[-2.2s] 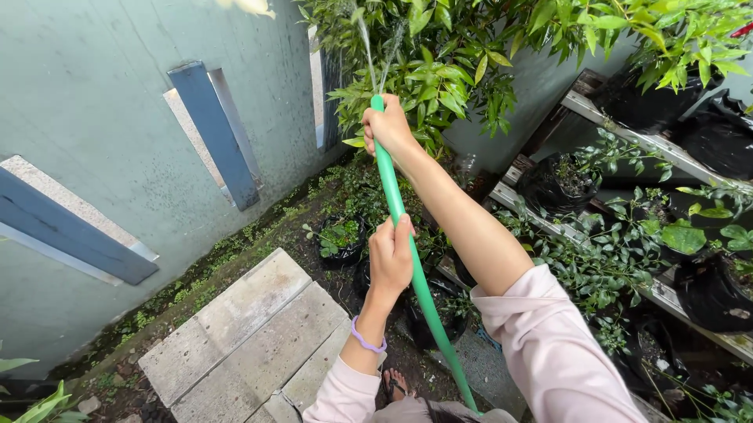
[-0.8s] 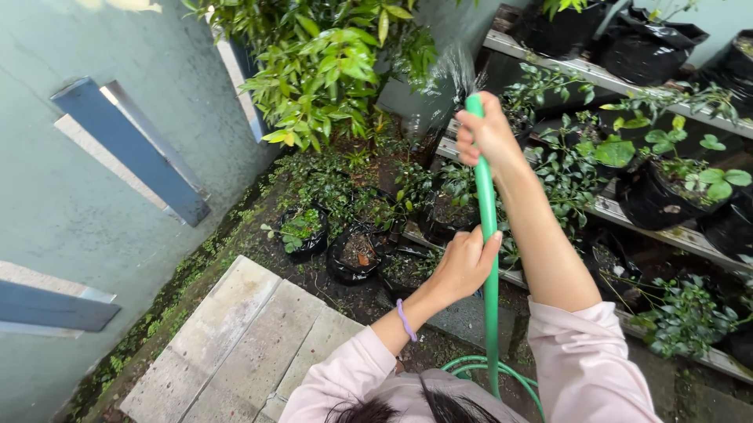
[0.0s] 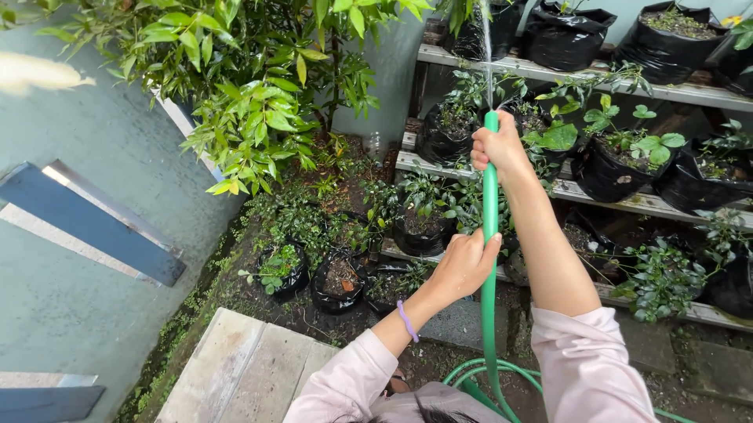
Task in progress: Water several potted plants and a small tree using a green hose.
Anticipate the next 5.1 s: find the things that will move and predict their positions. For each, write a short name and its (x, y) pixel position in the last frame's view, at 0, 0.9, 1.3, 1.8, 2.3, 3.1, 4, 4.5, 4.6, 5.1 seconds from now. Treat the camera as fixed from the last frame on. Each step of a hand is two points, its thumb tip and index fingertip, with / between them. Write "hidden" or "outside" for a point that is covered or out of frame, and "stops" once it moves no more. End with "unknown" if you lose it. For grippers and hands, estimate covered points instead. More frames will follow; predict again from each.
green garden hose: (491, 223) (513, 191) (494, 179) (478, 179) (486, 190) (507, 192) (553, 223) (529, 218) (516, 217) (470, 223)
left hand: (499, 237)/(490, 247) (523, 200)/(508, 217) (506, 187)/(498, 201) (488, 189)/(484, 201) (498, 201)/(488, 213) (518, 202)/(509, 219) (567, 234)/(550, 259) (543, 229)/(533, 246) (531, 228)/(524, 243) (479, 230)/(480, 246)
right hand: (474, 135)/(489, 112) (479, 73)/(487, 42) (445, 65)/(450, 32) (439, 65)/(452, 40) (449, 73)/(460, 43) (486, 83)/(499, 60) (526, 139)/(536, 119) (476, 132)/(481, 112) (462, 134)/(465, 112) (422, 159)/(425, 146)

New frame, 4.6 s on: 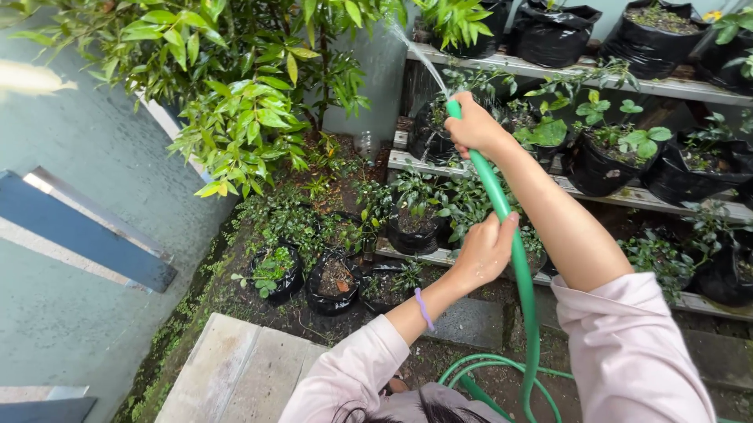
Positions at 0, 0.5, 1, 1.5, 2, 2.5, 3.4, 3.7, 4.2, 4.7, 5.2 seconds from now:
green garden hose: (502, 207) (458, 215) (445, 216) (441, 211) (475, 171) (467, 125) (478, 197) (464, 197) (440, 200) (432, 197) (443, 207)
left hand: (516, 217)/(511, 232) (466, 221)/(469, 237) (454, 223)/(457, 239) (449, 218)/(453, 226) (481, 180)/(478, 198) (477, 134)/(476, 150) (486, 203)/(482, 230) (472, 205)/(467, 227) (449, 209)/(453, 221) (442, 205)/(444, 215) (446, 215)/(449, 230)
right hand: (446, 126)/(449, 104) (409, 153)/(412, 139) (392, 154)/(392, 142) (378, 137)/(377, 118) (440, 61)/(447, 46) outside (421, 131)/(422, 114) (405, 126)/(407, 111) (362, 135)/(360, 118) (353, 115)/(351, 97) (390, 142)/(388, 128)

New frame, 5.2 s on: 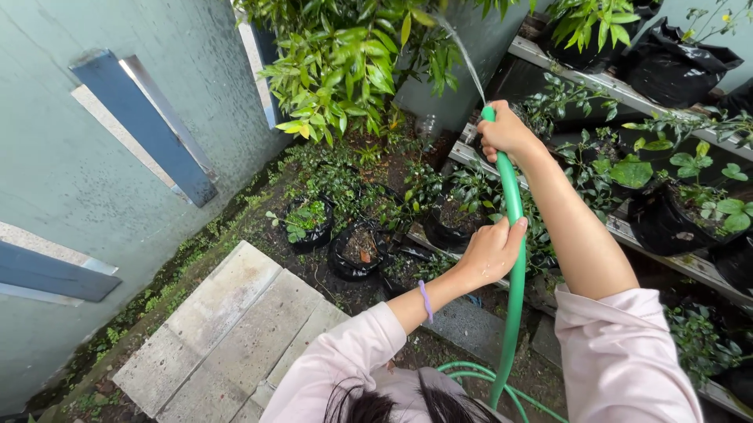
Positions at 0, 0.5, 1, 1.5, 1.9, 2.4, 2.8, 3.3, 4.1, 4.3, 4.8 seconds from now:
green garden hose: (515, 211) (521, 244) (504, 254) (490, 260) (496, 269) (501, 269) (501, 268) (496, 267) (498, 278) (511, 280) (514, 292)
left hand: (523, 221)/(516, 236) (533, 254)/(513, 264) (514, 259)/(501, 270) (498, 264)/(489, 276) (506, 272)/(498, 284) (510, 273)/(500, 291) (511, 272)/(502, 290) (505, 271)/(500, 280) (505, 280)/(499, 288) (517, 293)/(500, 291) (521, 305)/(506, 303)
right hand: (482, 127)/(484, 113) (489, 164)/(495, 149) (465, 177)/(470, 166) (454, 190)/(458, 179) (452, 210)/(452, 202) (460, 210)/(460, 203) (460, 206)/(461, 198) (445, 204)/(444, 193) (458, 207)/(461, 196) (519, 191)/(527, 188) (528, 198)/(538, 192)

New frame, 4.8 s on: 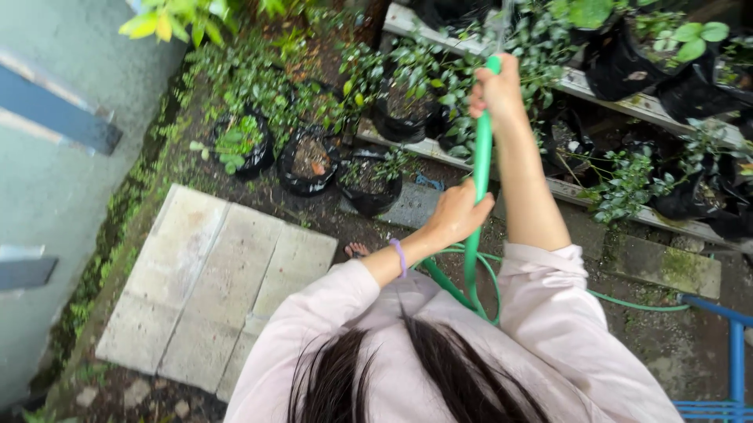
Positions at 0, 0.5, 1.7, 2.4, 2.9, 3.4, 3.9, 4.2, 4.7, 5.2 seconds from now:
green garden hose: (481, 183) (468, 188) (464, 193) (468, 202) (471, 207) (458, 204) (456, 184) (454, 156) (440, 139) (442, 123)
left hand: (491, 196)/(475, 197) (479, 201)/(464, 201) (477, 205)/(462, 206) (480, 215)/(462, 217) (483, 221)/(465, 221) (470, 216)/(451, 213) (468, 199)/(449, 197) (468, 173)/(448, 165) (451, 157)/(433, 150) (453, 140)/(437, 133)
right hand: (483, 69)/(493, 58) (484, 79)/(501, 68) (461, 92)/(474, 83) (459, 112)/(464, 112) (454, 108)/(459, 103) (405, 110)/(410, 97) (412, 77)/(418, 62) (405, 25)/(412, 6) (404, 4)/outside outside

